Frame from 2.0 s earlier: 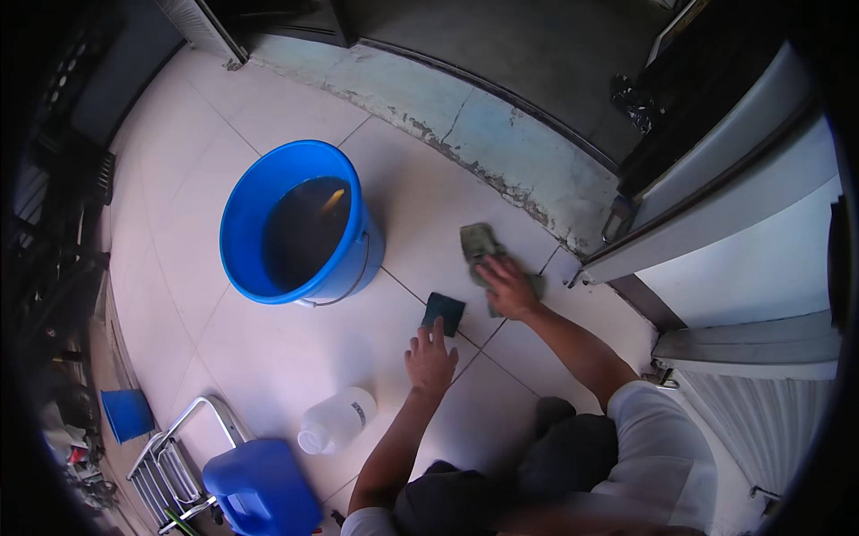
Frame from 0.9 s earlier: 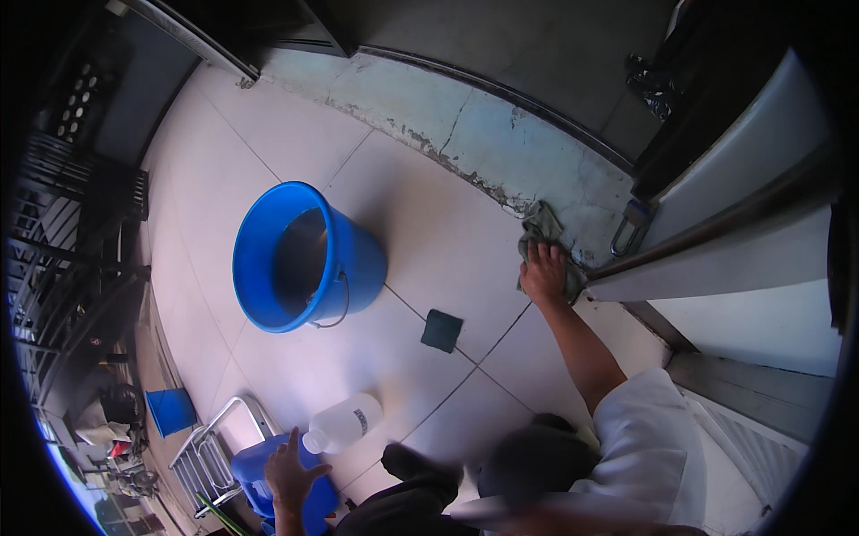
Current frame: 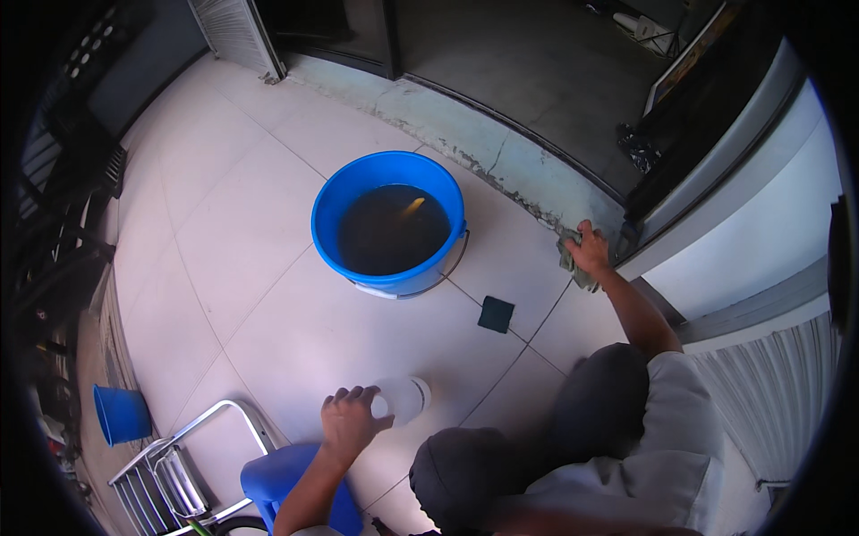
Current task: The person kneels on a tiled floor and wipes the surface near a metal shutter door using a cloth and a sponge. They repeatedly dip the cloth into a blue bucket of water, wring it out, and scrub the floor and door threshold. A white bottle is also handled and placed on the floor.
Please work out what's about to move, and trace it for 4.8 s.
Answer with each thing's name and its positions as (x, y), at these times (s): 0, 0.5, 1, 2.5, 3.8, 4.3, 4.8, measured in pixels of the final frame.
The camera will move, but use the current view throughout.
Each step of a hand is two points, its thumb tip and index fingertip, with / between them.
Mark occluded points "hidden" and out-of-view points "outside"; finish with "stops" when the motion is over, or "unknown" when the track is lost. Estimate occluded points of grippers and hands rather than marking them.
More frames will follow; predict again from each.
olive green cloth: (577, 257) (554, 266) (451, 184) (422, 168) (397, 160) (560, 263) (441, 184)
white plastic bottle: (400, 401) (327, 317) hidden hidden hidden hidden hidden
white bottle cap: (377, 406) (301, 315) (283, 296) (305, 189) (302, 192) (303, 197) (298, 201)
left hand: (388, 419)/(375, 394) (317, 327)/(299, 311) (304, 302)/(281, 294) (313, 182)/(288, 171) (306, 172)/(268, 174) (302, 180)/(274, 167) (298, 175)/(269, 170)
right hand: (567, 238)/(582, 224) (547, 268)/(564, 248) (447, 183)/(452, 168) (417, 174)/(419, 154) (391, 167)/(392, 152) (550, 279)/(549, 253) (428, 198)/(433, 175)

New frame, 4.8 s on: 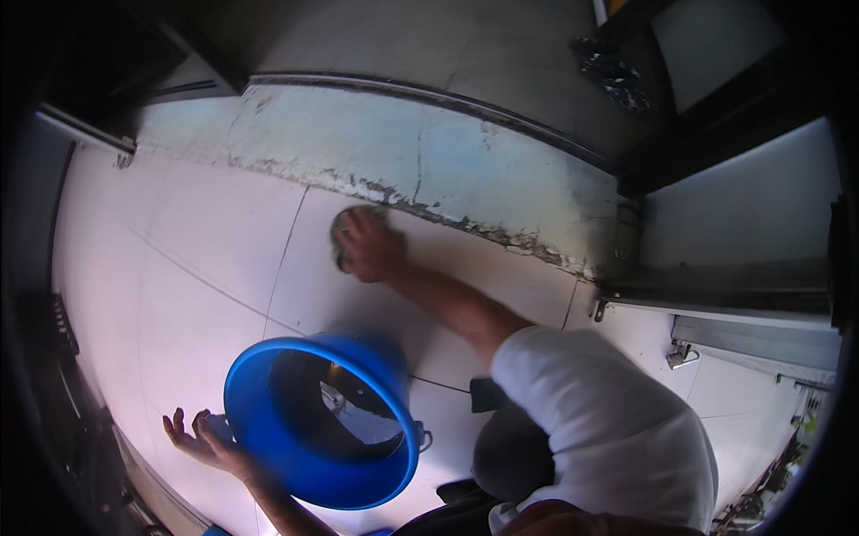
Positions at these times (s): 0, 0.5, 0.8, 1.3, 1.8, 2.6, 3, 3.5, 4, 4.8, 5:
olive green cloth: (356, 236) (544, 283) (562, 293) (404, 256) (419, 276) (348, 346) (332, 331) (297, 405) (289, 418) (275, 441) (325, 367)
white bottle cap: (217, 427) (213, 424) (214, 422) (213, 421) (298, 420) (335, 438) (329, 437) (322, 437) (315, 436) (360, 499) (365, 451)
left hand: (194, 420)/(166, 413) (193, 417)/(163, 412) (197, 420)/(163, 411) (204, 413)/(169, 410) (311, 418)/(283, 385) (321, 438)/(285, 414) (362, 405)/(358, 397) (326, 438)/(320, 428) (331, 433)/(307, 415) (378, 498)/(355, 478) (379, 446)/(351, 432)
right hand: (347, 263)/(340, 229) (531, 304)/(539, 271) (541, 297)/(562, 271) (395, 284)/(383, 250) (423, 270)/(406, 253) (332, 381)/(329, 370) (335, 360)/(324, 352) (221, 423)/(220, 394) (340, 365)/(330, 358) (207, 455)/(224, 418) (316, 395)/(324, 375)

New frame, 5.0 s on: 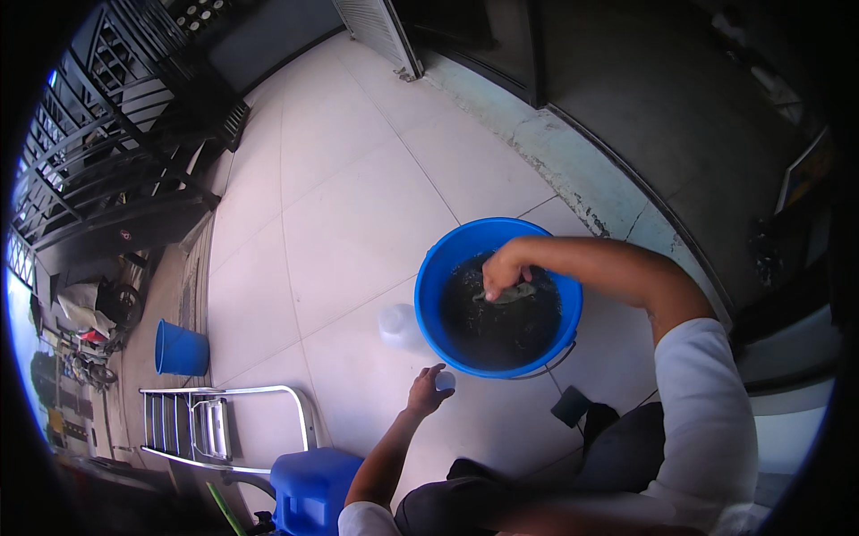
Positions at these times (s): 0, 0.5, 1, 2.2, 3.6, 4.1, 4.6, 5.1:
olive green cloth: (507, 288) (501, 289) (514, 248) (486, 271) (478, 291) (469, 250) (458, 201) (306, 252)
left hand: (451, 393)/(442, 366) (442, 315)/(420, 285) (500, 271)/(492, 255) (459, 245)/(475, 238) (498, 277)/(501, 277) (500, 281)/(498, 279) (415, 161)/(416, 154) (246, 258)/(258, 252)
right hand: (487, 298)/(495, 296) (463, 264)/(473, 270) (504, 180)/(507, 200) (509, 240)/(491, 259) (458, 331)/(461, 329) (446, 325)/(448, 325) (579, 251)/(596, 227) (570, 284)/(568, 284)

